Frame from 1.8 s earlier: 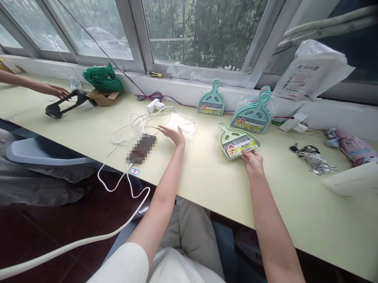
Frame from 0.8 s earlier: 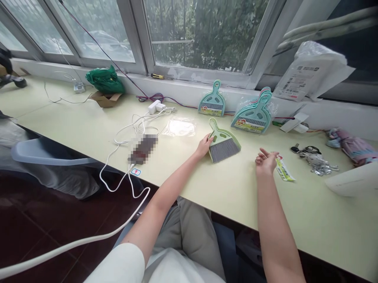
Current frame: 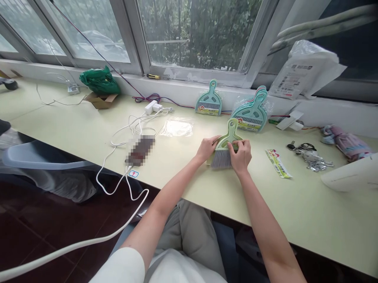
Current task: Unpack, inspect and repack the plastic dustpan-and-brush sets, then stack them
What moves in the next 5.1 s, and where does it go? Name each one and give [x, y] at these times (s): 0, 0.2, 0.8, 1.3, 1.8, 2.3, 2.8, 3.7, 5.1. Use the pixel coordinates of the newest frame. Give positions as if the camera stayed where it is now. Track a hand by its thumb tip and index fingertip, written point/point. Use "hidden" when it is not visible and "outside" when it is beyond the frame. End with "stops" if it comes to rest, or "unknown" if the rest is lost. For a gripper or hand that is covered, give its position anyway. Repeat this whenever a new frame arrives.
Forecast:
green plastic dustpan: [229, 147] [231, 145] [233, 141] [216, 145] [218, 152] [233, 155] [230, 156] [214, 137] [221, 139]
green brush with grey bristles: [226, 149] [227, 148] [232, 144] [244, 161] [244, 158] [235, 155] [231, 157] [215, 139] [222, 140]
colorful paper label card: [278, 164] [278, 164] [278, 164] [278, 164] [278, 164] [278, 164] [278, 164] [248, 151] [217, 140]
left hand: [220, 140]/[225, 137] [221, 140]/[224, 136] [221, 144]/[228, 136] [203, 138]/[205, 136] [206, 140]/[205, 145] [215, 147]/[221, 145] [215, 148]/[221, 144] [208, 138]/[206, 132] [220, 140]/[215, 137]
right hand: [229, 143]/[232, 144] [231, 143]/[234, 142] [235, 143]/[237, 145] [244, 152]/[249, 154] [242, 149]/[245, 150] [227, 149]/[226, 149] [226, 151]/[226, 151] [248, 154]/[239, 153] [220, 146]/[223, 137]

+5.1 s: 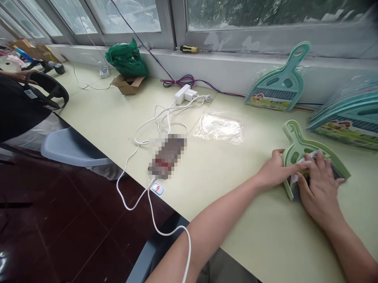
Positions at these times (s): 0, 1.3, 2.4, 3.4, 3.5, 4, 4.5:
green plastic dustpan: [311, 161] [322, 159] [323, 166] [298, 175] [298, 175] [308, 173] [327, 163]
green brush with grey bristles: [312, 164] [323, 157] [322, 164] [298, 173] [297, 173] [306, 170] [327, 159]
colorful paper label card: [306, 164] [371, 189] [372, 196] [340, 197] [342, 198] [365, 206] outside
clear plastic bag: [220, 128] [220, 128] [237, 131] [234, 132] [242, 130] [288, 140] [324, 148]
left hand: [312, 164]/[289, 151] [314, 171]/[298, 145] [241, 134]/[242, 134] [248, 142]/[248, 144] [253, 141]/[253, 143] [290, 154]/[292, 156] [301, 146]/[282, 132]
right hand: [305, 173]/[309, 154] [337, 177]/[332, 169] [343, 181]/[339, 173] [318, 183]/[321, 178] [316, 183]/[318, 179] [320, 184]/[320, 177] [356, 186]/[343, 175]

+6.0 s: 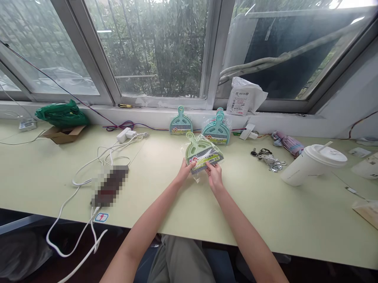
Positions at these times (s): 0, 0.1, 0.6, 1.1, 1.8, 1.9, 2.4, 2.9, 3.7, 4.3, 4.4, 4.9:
green plastic dustpan: [201, 153] [202, 153] [201, 151] [198, 152] [185, 152] [187, 154] [192, 158] [197, 158] [208, 147] [217, 133] [216, 132] [217, 134]
green brush with grey bristles: [201, 153] [202, 153] [200, 151] [198, 151] [185, 151] [187, 153] [192, 158] [197, 157] [208, 146] [217, 132] [216, 131] [217, 134]
colorful paper label card: [204, 161] [204, 163] [202, 159] [200, 158] [188, 157] [189, 159] [192, 164] [197, 164] [207, 154] [215, 139] [214, 138] [216, 141]
clear plastic bag: [202, 155] [203, 155] [201, 153] [199, 153] [186, 154] [188, 156] [192, 160] [197, 159] [208, 149] [216, 134] [215, 133] [216, 136]
left hand: [197, 161]/[194, 156] [197, 162]/[193, 155] [194, 161]/[190, 154] [193, 162]/[191, 154] [179, 155]/[178, 153] [180, 156]/[180, 154] [185, 162]/[185, 158] [188, 160]/[185, 153] [196, 154]/[194, 151] [205, 140]/[200, 129] [206, 140]/[201, 129] [199, 143]/[191, 134]
right hand: [207, 161]/[210, 159] [211, 159]/[211, 159] [214, 157]/[213, 155] [205, 162]/[208, 159] [203, 169]/[200, 159] [205, 167]/[200, 157] [207, 166]/[203, 166] [208, 163]/[212, 157] [218, 155]/[223, 154] [224, 140]/[232, 131] [224, 140]/[233, 132] [211, 148]/[218, 137]

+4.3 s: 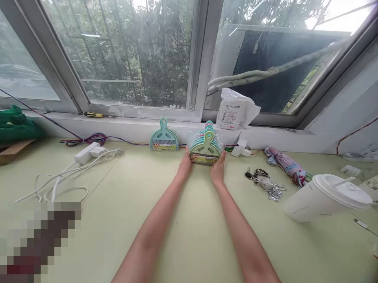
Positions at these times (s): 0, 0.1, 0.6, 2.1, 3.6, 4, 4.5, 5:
light blue plastic dustpan: [164, 138] [164, 138] [164, 138] [141, 164] [195, 189] [193, 195] [185, 211] [199, 199]
light blue brush with blue bristles: [164, 139] [164, 139] [164, 139] [142, 162] [194, 189] [192, 193] [185, 209] [198, 196]
colorful paper label card: [164, 147] [164, 147] [164, 147] [146, 172] [201, 205] [198, 206] [193, 220] [204, 208]
clear plastic bag: [164, 140] [164, 140] [164, 140] [142, 163] [197, 188] [194, 192] [187, 188] hidden
left hand: [193, 159]/[187, 146] [193, 159]/[187, 146] [185, 164]/[174, 153] [125, 166]/[122, 163] [182, 220]/[177, 185] [167, 192]/[177, 191] [161, 187]/[158, 173] unknown
right hand: [215, 160]/[224, 150] [215, 160]/[225, 151] [199, 175]/[208, 161] [176, 222]/[175, 199] [204, 207]/[208, 197] [201, 210]/[206, 205] [196, 220]/[200, 213] [210, 208]/[213, 205]

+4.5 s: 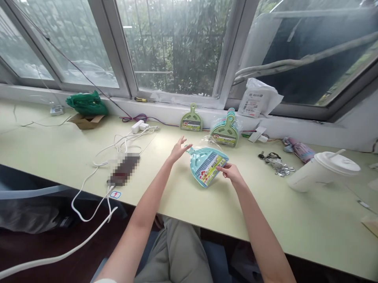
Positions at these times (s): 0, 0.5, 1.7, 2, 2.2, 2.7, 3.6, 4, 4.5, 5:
light blue plastic dustpan: [207, 164] [217, 159] [210, 163] [199, 155] [190, 156] [193, 164] [210, 177] [209, 169] [206, 157] [194, 149]
light blue brush with blue bristles: [206, 163] [216, 158] [204, 165] [219, 159] [228, 173] [239, 180] [209, 177] [207, 170] [207, 159] [195, 151]
colorful paper label card: [211, 170] [220, 165] [257, 169] [257, 169] [257, 169] [257, 169] [257, 169] [257, 169] [257, 169] [224, 160]
clear plastic bag: [208, 153] hidden [160, 140] stops
right hand: [214, 167]/[216, 167] [224, 164]/[226, 164] [209, 158]/[209, 158] [219, 148]/[214, 153] [229, 157]/[230, 162] [235, 171]/[241, 171] [206, 167]/[209, 168] [201, 163]/[203, 163] [219, 148]/[219, 148] [228, 166]/[221, 162]

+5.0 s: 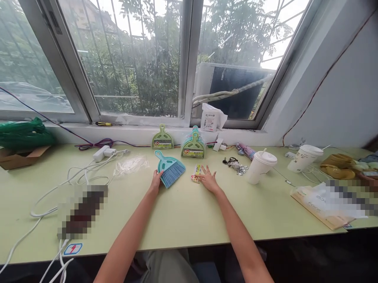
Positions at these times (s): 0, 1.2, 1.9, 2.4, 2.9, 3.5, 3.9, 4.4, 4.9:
light blue plastic dustpan: [169, 169] [174, 167] [176, 170] [177, 168] [178, 169] [181, 169] [181, 169] [180, 177] [176, 178]
light blue brush with blue bristles: [170, 171] [174, 168] [176, 172] [176, 168] [177, 169] [180, 169] [181, 168] [179, 176] [175, 176]
colorful paper label card: [197, 173] [178, 171] [181, 171] [180, 173] [180, 175] [183, 174] [185, 173] [184, 179] [180, 179]
clear plastic bag: [131, 165] [131, 165] [131, 165] [131, 165] [131, 165] [131, 165] [158, 177] [150, 173] [153, 169]
left hand: [164, 170]/[162, 171] [172, 173]/[167, 172] [172, 173]/[169, 170] [173, 174]/[169, 171] [173, 179]/[169, 171] [158, 171]/[155, 166] [156, 178]/[155, 177] [158, 179]/[160, 179] [155, 174]/[158, 171]
right hand: [201, 178]/[196, 176] [175, 179]/[175, 171] [182, 173]/[182, 169] [176, 178]/[177, 171] [183, 174]/[187, 168] [184, 175]/[188, 171] [185, 174]/[189, 170] [185, 178]/[187, 173] [181, 179]/[183, 176]

